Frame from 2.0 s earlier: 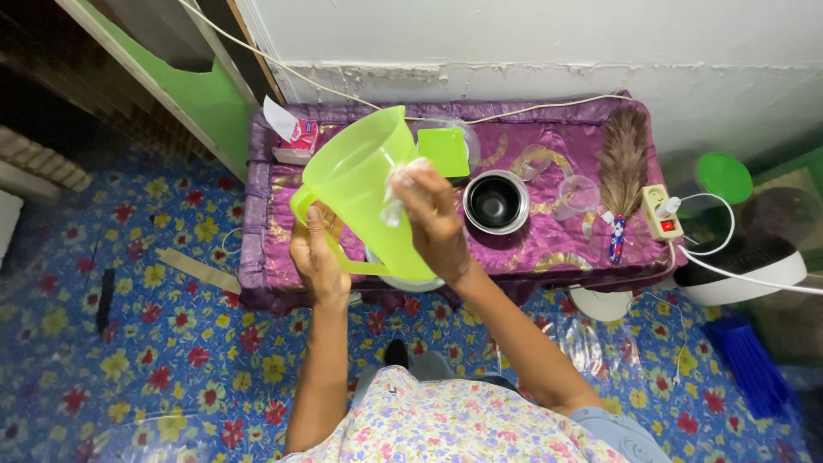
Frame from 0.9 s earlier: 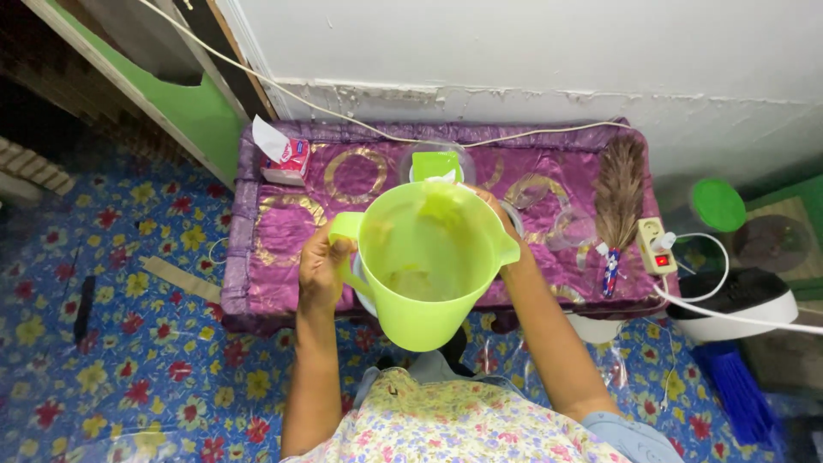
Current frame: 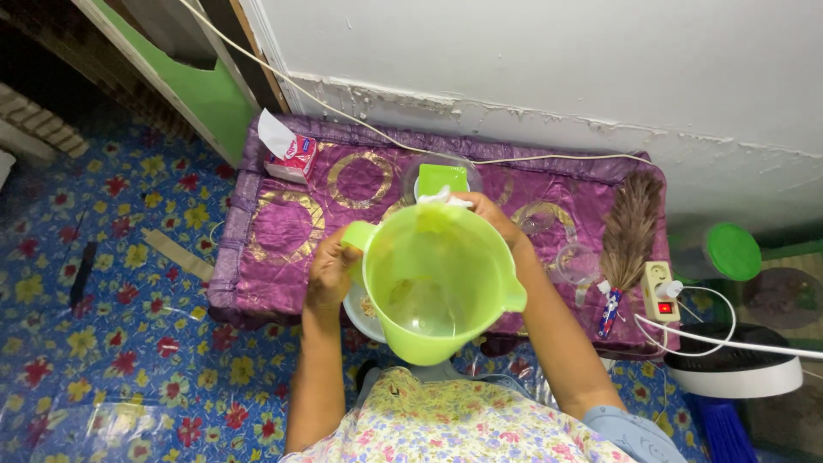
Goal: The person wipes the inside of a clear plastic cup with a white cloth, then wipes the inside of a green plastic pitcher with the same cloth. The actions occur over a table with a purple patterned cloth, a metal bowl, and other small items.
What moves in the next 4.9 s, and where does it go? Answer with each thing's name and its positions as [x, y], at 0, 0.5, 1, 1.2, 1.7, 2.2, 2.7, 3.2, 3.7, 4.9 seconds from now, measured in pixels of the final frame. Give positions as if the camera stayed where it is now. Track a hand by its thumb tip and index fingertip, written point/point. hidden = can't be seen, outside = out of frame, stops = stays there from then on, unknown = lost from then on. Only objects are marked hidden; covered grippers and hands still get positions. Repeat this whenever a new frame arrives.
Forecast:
green plastic pitcher: [437, 279] [383, 237] [344, 241] [320, 233] [311, 222] [352, 254] [418, 341] outside outside [357, 289]
crumpled white cloth: [444, 199] [450, 191] [363, 222] [323, 260] [334, 276] [396, 247] [487, 298] [490, 360] [464, 382] [423, 256]
left hand: [360, 246]/[379, 232] [296, 229]/[309, 223] [281, 239]/[290, 229] [273, 240]/[278, 227] [253, 247]/[261, 235] [287, 269]/[294, 252] [340, 344]/[351, 321] [388, 443]/[397, 437] outside/[417, 428] [273, 278]/[287, 286]
right hand: [445, 218]/[434, 207] [441, 199]/[442, 179] [374, 229]/[356, 222] [326, 274]/[309, 278] [335, 291]/[326, 293] [406, 253]/[392, 236] [482, 306]/[480, 290] [498, 381]/[496, 362] [499, 368]/[497, 350] [419, 269]/[422, 250]

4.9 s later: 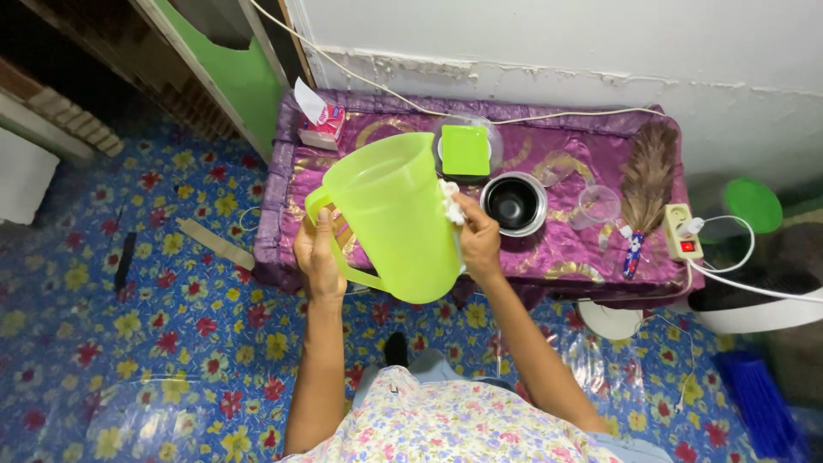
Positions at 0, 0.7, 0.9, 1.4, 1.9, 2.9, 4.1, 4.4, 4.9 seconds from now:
green plastic pitcher: [399, 216] [398, 209] [418, 235] [456, 279] [460, 291] [417, 221] [380, 193] [412, 224] [457, 197]
crumpled white cloth: [451, 202] [401, 217] [410, 217] [417, 290] [481, 331] [421, 258] [440, 162] [429, 175] [457, 143]
left hand: [323, 204]/[334, 215] [380, 217]/[377, 215] [357, 234]/[383, 219] [381, 284]/[408, 253] [424, 299]/[416, 282] [390, 228]/[386, 218] [322, 191]/[330, 191] [327, 179]/[349, 190] [375, 151]/[399, 175]
right hand: [448, 215]/[451, 196] [405, 226]/[392, 226] [415, 234]/[400, 235] [426, 303]/[413, 306] [493, 347]/[474, 337] [426, 267]/[416, 271] [435, 169]/[437, 153] [450, 167]/[452, 152] [480, 150]/[481, 137]

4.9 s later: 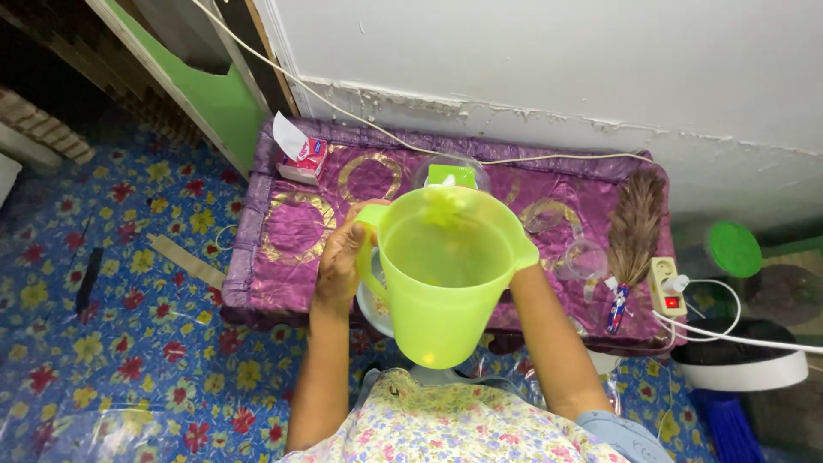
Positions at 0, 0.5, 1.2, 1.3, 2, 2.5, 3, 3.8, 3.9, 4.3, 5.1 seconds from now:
green plastic pitcher: [446, 273] [454, 275] [369, 233] [358, 238] [305, 231] [361, 277] [440, 372] outside outside outside [362, 343]
crumpled white cloth: [445, 192] [442, 184] [369, 249] [346, 265] [390, 258] [447, 279] [461, 314] [487, 378] [497, 362] [454, 362] [391, 255]
left hand: [359, 224]/[385, 244] [372, 220]/[397, 242] [335, 236]/[341, 235] [323, 238]/[333, 242] [240, 254]/[256, 250] [268, 299]/[291, 302] [326, 364]/[353, 363] [418, 428]/[436, 417] [411, 423]/[433, 411] [399, 390]/[422, 383] [275, 282]/[304, 292]
right hand: [469, 200]/[470, 186] [464, 191]/[464, 177] [375, 260]/[361, 263] [349, 278]/[340, 282] [400, 267]/[390, 248] [449, 289]/[445, 269] [475, 377]/[476, 367] [498, 388]/[491, 364] [499, 384]/[491, 358] [461, 381]/[451, 370] [387, 278]/[382, 258]

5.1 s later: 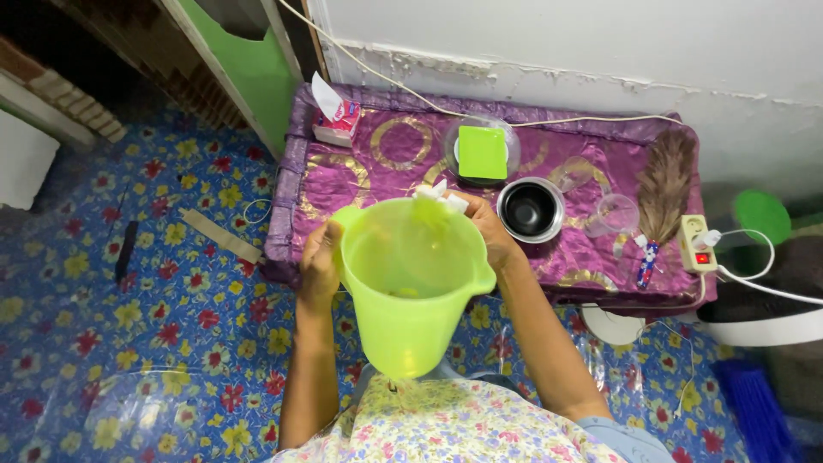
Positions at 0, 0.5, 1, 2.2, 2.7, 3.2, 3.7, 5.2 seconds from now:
green plastic pitcher: [410, 283] [395, 214] [422, 187] [420, 157] [382, 179] [390, 224] [415, 256] [456, 292]
crumpled white cloth: [437, 199] [445, 187] [453, 154] [417, 174] [437, 174] [421, 189] hidden [508, 291]
left hand: [328, 223]/[354, 235] [320, 196]/[336, 198] [387, 185]/[386, 189] [396, 160]/[401, 171] [337, 189]/[351, 202] [327, 219]/[332, 208] [317, 227]/[337, 245] [388, 310]/[394, 300]
right hand: [434, 221]/[428, 203] [445, 202]/[444, 178] [462, 160]/[449, 145] [421, 185]/[411, 184] [444, 186]/[437, 166] [421, 199]/[419, 190] [449, 240]/[446, 233] [517, 297]/[502, 286]

